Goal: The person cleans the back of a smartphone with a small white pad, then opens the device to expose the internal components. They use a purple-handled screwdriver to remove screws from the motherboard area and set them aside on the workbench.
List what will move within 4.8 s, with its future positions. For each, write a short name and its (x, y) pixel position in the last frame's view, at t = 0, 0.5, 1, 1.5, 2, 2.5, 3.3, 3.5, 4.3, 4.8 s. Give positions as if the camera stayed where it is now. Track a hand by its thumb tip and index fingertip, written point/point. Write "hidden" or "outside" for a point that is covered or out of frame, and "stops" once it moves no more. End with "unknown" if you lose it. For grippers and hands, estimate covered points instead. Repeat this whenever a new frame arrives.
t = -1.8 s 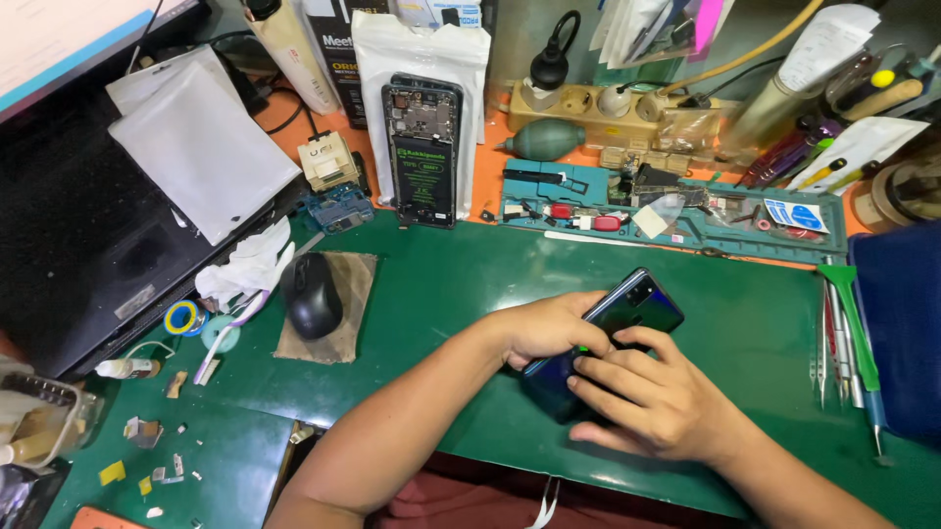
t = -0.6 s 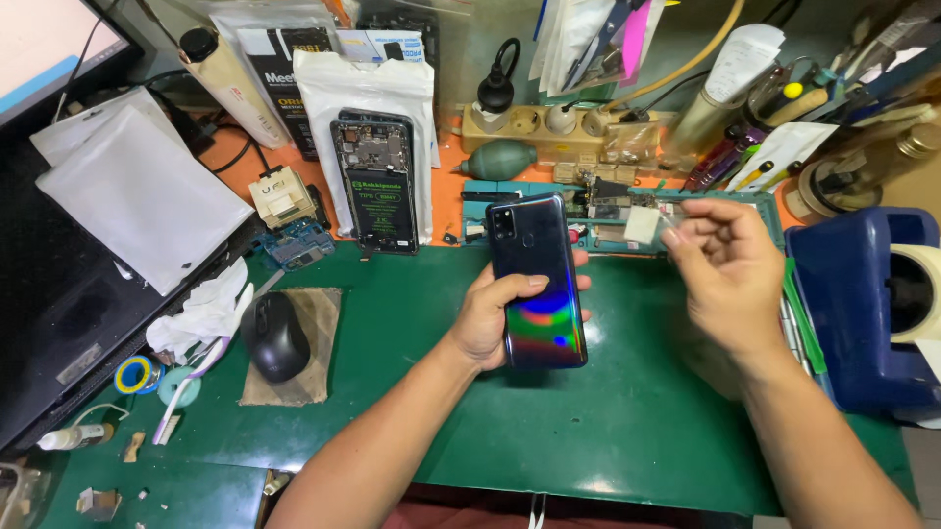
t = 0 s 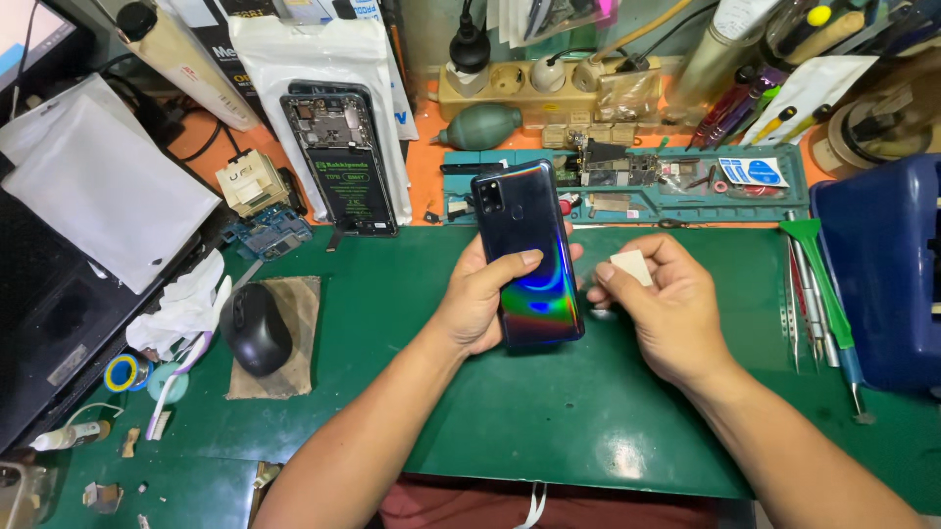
dark blue iridescent smartphone: (529, 256) (527, 258) (549, 277) (545, 318) (553, 322) (552, 328) (562, 325) (560, 324) stops
small white pad with clear plastic tip: (631, 267) (624, 275) (629, 290) hidden hidden hidden (633, 364) stops
left hand: (545, 260)/(543, 220) (552, 264)/(545, 226) (571, 281)/(561, 245) (531, 311)/(528, 228) (543, 317)/(534, 240) (544, 318)/(561, 263) (576, 371)/(582, 297) (578, 372)/(581, 297) (559, 423)/(582, 292) (572, 411)/(582, 298)
right hand: (604, 269)/(615, 256) (586, 283)/(611, 254) (588, 291)/(586, 278) (566, 324)/(588, 318) (575, 331)/(597, 315) (572, 334)/(594, 316) (612, 348)/(605, 341) stops

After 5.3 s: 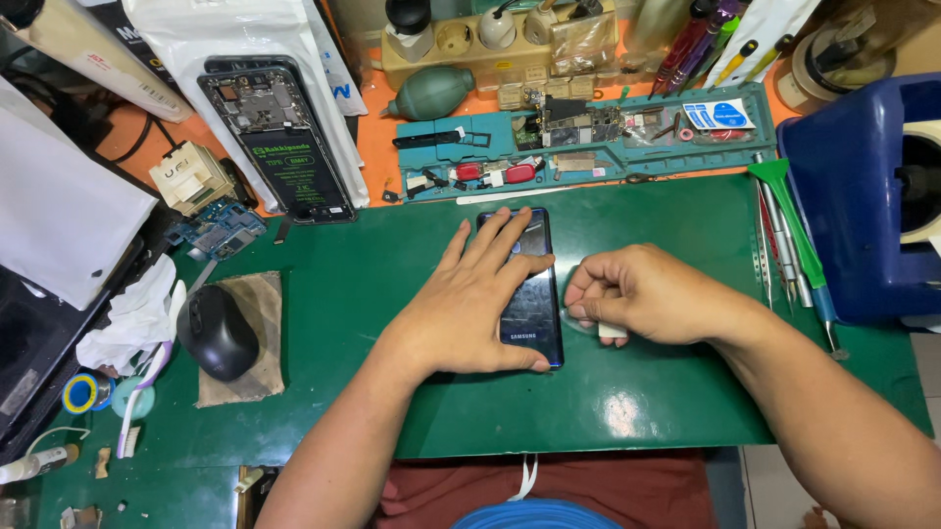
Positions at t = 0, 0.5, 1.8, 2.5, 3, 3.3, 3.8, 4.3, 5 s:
small white pad with clear plastic tip: (612, 331) (610, 331) (595, 323) (591, 314) (586, 304) (589, 303) (584, 296) (582, 282) (583, 283)
left hand: (546, 378)/(549, 266) (548, 376)/(548, 267) (555, 327)/(552, 263) (556, 329)/(553, 264) (556, 329)/(553, 263) (558, 328)/(549, 267) (553, 329)/(549, 273) (578, 327)/(548, 276) (551, 329)/(546, 280)
right hand: (581, 311)/(578, 314) (584, 315)/(581, 317) (576, 302)/(565, 303) (575, 290)/(566, 289) (571, 276)/(562, 276) (577, 280)/(565, 278) (572, 271)/(560, 267) (567, 257)/(559, 251) (569, 254)/(560, 254)

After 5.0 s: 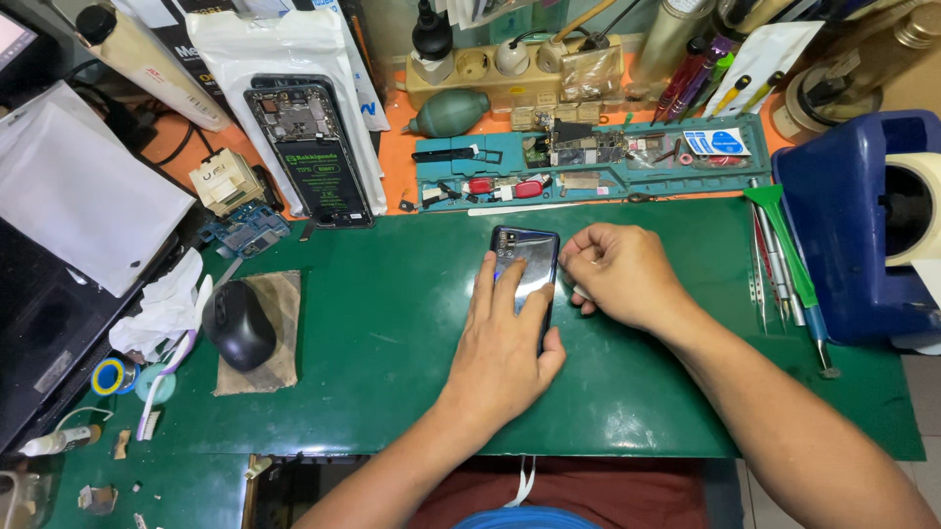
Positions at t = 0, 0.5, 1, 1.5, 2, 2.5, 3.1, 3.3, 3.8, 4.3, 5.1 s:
dark blue iridescent smartphone: (519, 300) (518, 301) (518, 301) (510, 301) (495, 290) (496, 274) (492, 276) (492, 276) (493, 278) (494, 281) (500, 286)
small white pad with clear plastic tip: (582, 292) (584, 292) (580, 288) (583, 287) (604, 265) (608, 267) (604, 259) (605, 254) (604, 251) (604, 247) (604, 240)
left hand: (550, 333)/(547, 287) (550, 329)/(547, 283) (551, 325)/(546, 285) (536, 341)/(543, 287) (527, 331)/(545, 285) (532, 304)/(545, 277) (538, 309)/(540, 278) (538, 311)/(542, 272) (539, 315)/(543, 276) (537, 318)/(540, 285) (543, 331)/(547, 300)
right hand: (570, 264)/(562, 264) (573, 266)/(562, 263) (568, 260)/(560, 260) (578, 259)/(565, 257) (583, 263)/(573, 262) (582, 265)/(579, 269) (580, 260)/(574, 256) (580, 257)/(574, 253) (577, 254)/(571, 251) (575, 244)/(564, 239) (579, 254)/(572, 237)

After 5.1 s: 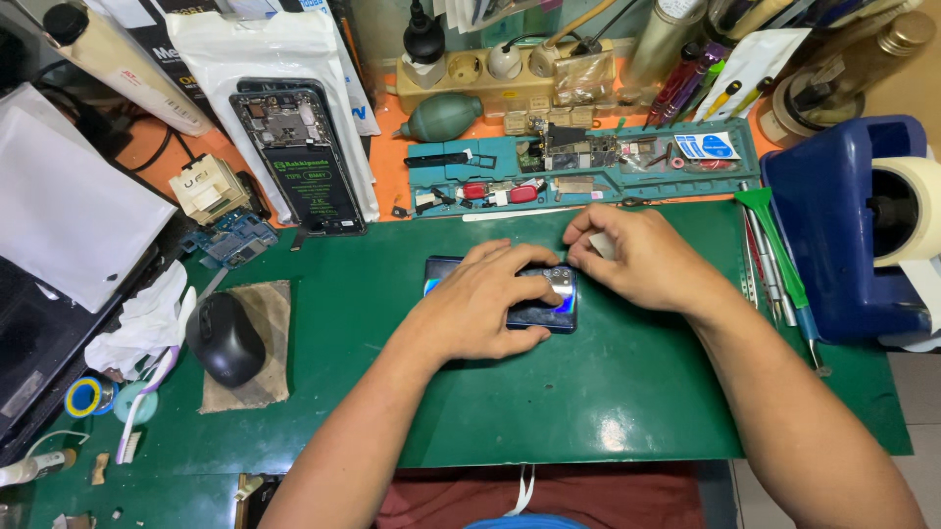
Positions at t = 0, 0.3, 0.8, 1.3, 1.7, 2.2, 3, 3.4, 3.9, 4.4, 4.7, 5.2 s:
small white pad with clear plastic tip: (603, 245) (604, 243) (606, 238) (600, 243) (603, 241) (602, 246) (597, 245) (598, 244) (591, 243) (588, 243) (573, 242) (569, 241)
left hand: (544, 339)/(548, 307) (544, 339)/(547, 308) (543, 339)/(548, 292) (542, 340)/(551, 293) (542, 340)/(548, 295) (536, 344)/(546, 293) (539, 349)/(540, 288) (469, 341)/(487, 284) (470, 336)/(489, 281) (469, 336)/(487, 281) (469, 336)/(485, 280) (453, 301)/(466, 273)
right hand: (578, 260)/(570, 242) (582, 258)/(574, 236) (587, 256)/(587, 231) (582, 261)/(578, 235) (583, 262)/(583, 243) (578, 260)/(569, 250) (573, 258)/(567, 249) (575, 259)/(569, 250) (566, 259)/(563, 251) (565, 261)/(562, 253) (548, 259)/(546, 251) (547, 259)/(539, 251)

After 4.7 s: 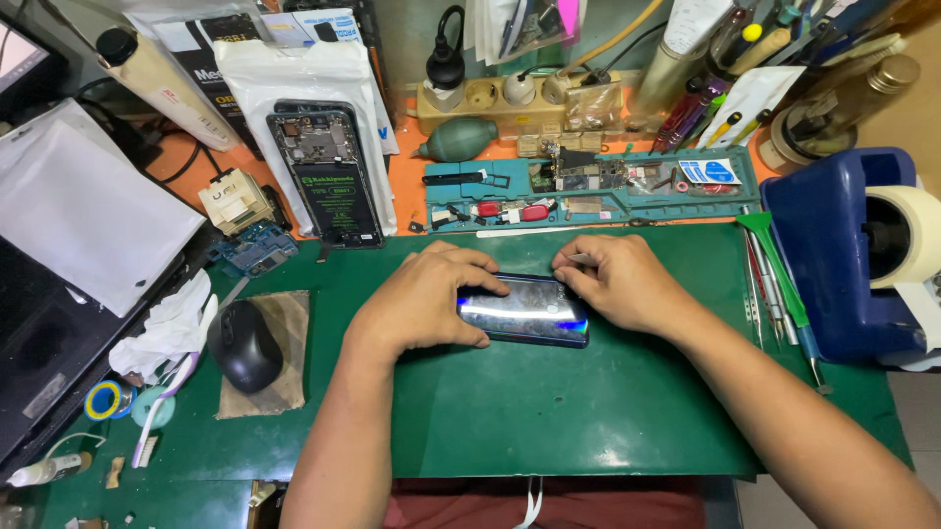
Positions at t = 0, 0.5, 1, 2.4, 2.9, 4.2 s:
small white pad with clear plastic tip: (584, 259) (580, 258) (579, 259) (488, 247) (467, 245) (599, 262)
left hand: (483, 346)/(500, 293) (469, 312)/(481, 286) (465, 307)/(449, 275) (443, 305)/(436, 277) (441, 306)/(434, 279) (474, 327)/(486, 276)
right hand: (560, 274)/(557, 267) (558, 274)/(551, 267) (555, 277)/(548, 268) (469, 264)/(465, 258) (450, 263)/(449, 257) (575, 277)/(571, 267)

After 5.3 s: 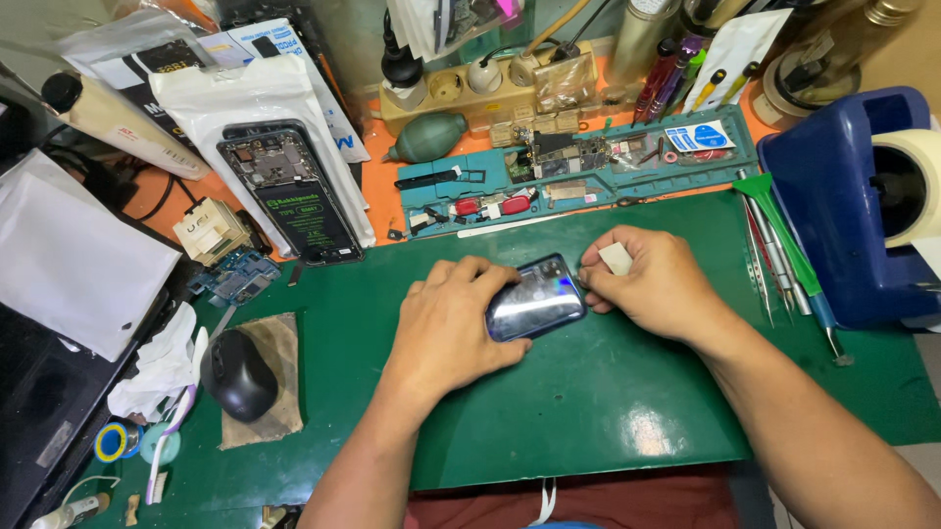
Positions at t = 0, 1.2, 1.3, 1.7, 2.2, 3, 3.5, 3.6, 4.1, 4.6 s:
dark blue iridescent smartphone: (512, 307) (532, 313) (540, 310) (522, 280) (514, 279) (450, 254) (443, 259) (442, 260) (436, 260) (432, 262)
small white pad with clear plastic tip: (616, 259) (633, 243) (642, 240) (618, 255) (610, 259) (598, 262) (599, 263) (596, 264) (579, 294) (568, 311)
left hand: (522, 352)/(517, 284) (551, 300)/(541, 278) (560, 294)/(544, 270) (536, 258)/(510, 241) (532, 259)/(503, 240) (444, 230)/(422, 223) (434, 231)/(424, 217) (430, 234)/(420, 215) (420, 231)/(413, 214) (416, 232)/(407, 218)
right hand: (586, 278)/(584, 268) (594, 229)/(602, 216) (598, 224)/(608, 214) (570, 251)/(581, 240) (562, 259)/(571, 245) (550, 266)/(556, 258) (550, 266)/(556, 259) (551, 266)/(556, 258) (532, 294)/(547, 281) (519, 315)/(533, 301)

